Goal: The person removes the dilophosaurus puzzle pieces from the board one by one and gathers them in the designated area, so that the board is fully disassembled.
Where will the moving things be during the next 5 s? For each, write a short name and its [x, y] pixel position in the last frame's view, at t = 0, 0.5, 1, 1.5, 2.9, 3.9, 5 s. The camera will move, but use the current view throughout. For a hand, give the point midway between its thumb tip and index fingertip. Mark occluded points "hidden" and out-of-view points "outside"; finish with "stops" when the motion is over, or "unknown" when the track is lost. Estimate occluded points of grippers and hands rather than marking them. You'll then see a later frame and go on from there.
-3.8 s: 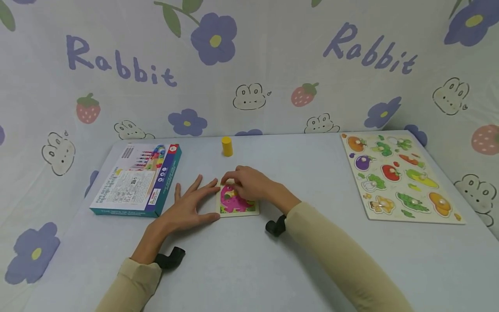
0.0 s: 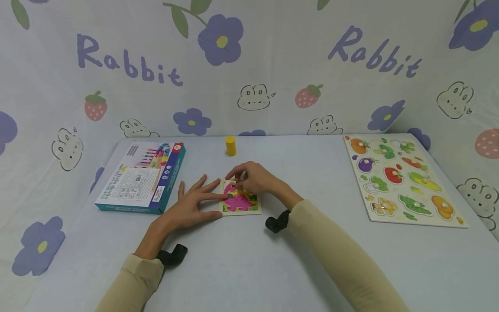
pink dinosaur head puzzle piece: [230, 186] [230, 187] [231, 185] [239, 184] [272, 186] [272, 185] hidden
right hand: [238, 180] [236, 180] [238, 178] [247, 176] [276, 178] [276, 178] [258, 180]

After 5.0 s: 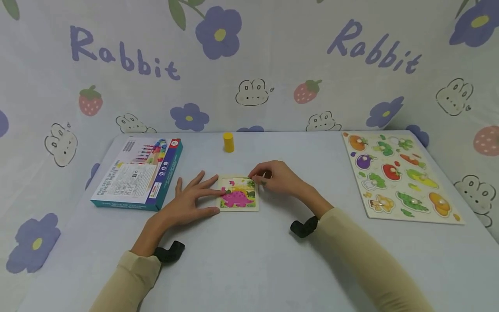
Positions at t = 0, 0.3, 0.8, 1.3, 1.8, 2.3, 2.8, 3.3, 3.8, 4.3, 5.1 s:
cream puzzle piece with pink snout: [235, 183] [235, 183] [235, 182] [235, 182] [236, 182] [236, 182] [236, 181] [236, 181] [237, 180] [243, 180] [269, 180]
right hand: [256, 177] [244, 180] [241, 183] [241, 183] [241, 182] [243, 178] [244, 176] [246, 175] [246, 175] [252, 173] [277, 174]

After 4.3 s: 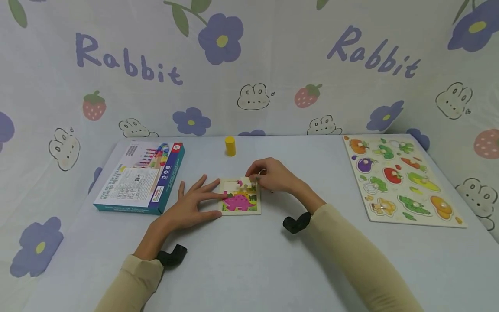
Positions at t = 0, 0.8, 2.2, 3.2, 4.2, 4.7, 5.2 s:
cream puzzle piece with pink snout: [245, 183] [271, 183] [287, 185] stops
right hand: [253, 176] [278, 177] [291, 178] [283, 179] [255, 187] stops

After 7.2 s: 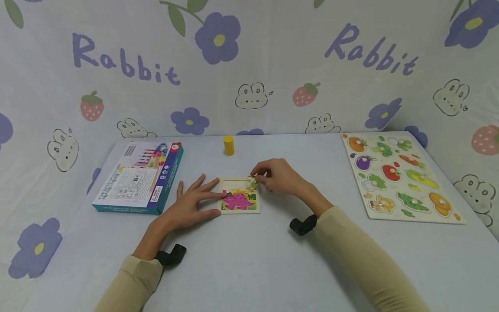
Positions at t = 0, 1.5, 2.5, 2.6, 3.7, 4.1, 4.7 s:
puzzle piece with green leaves: [251, 183] [297, 185] [300, 185] [300, 185] hidden hidden [301, 185]
right hand: [258, 176] [300, 177] [302, 178] [302, 178] [279, 181] [264, 185] [244, 188]

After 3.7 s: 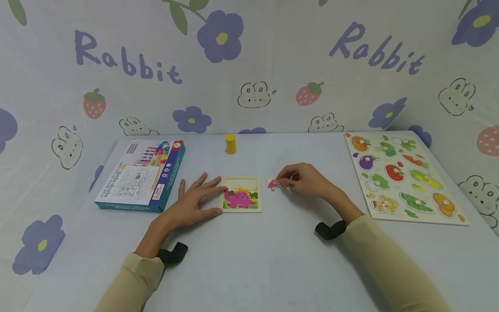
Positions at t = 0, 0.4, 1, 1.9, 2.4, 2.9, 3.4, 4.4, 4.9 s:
right hand: [281, 180] [266, 184] [246, 187] [243, 188] stops

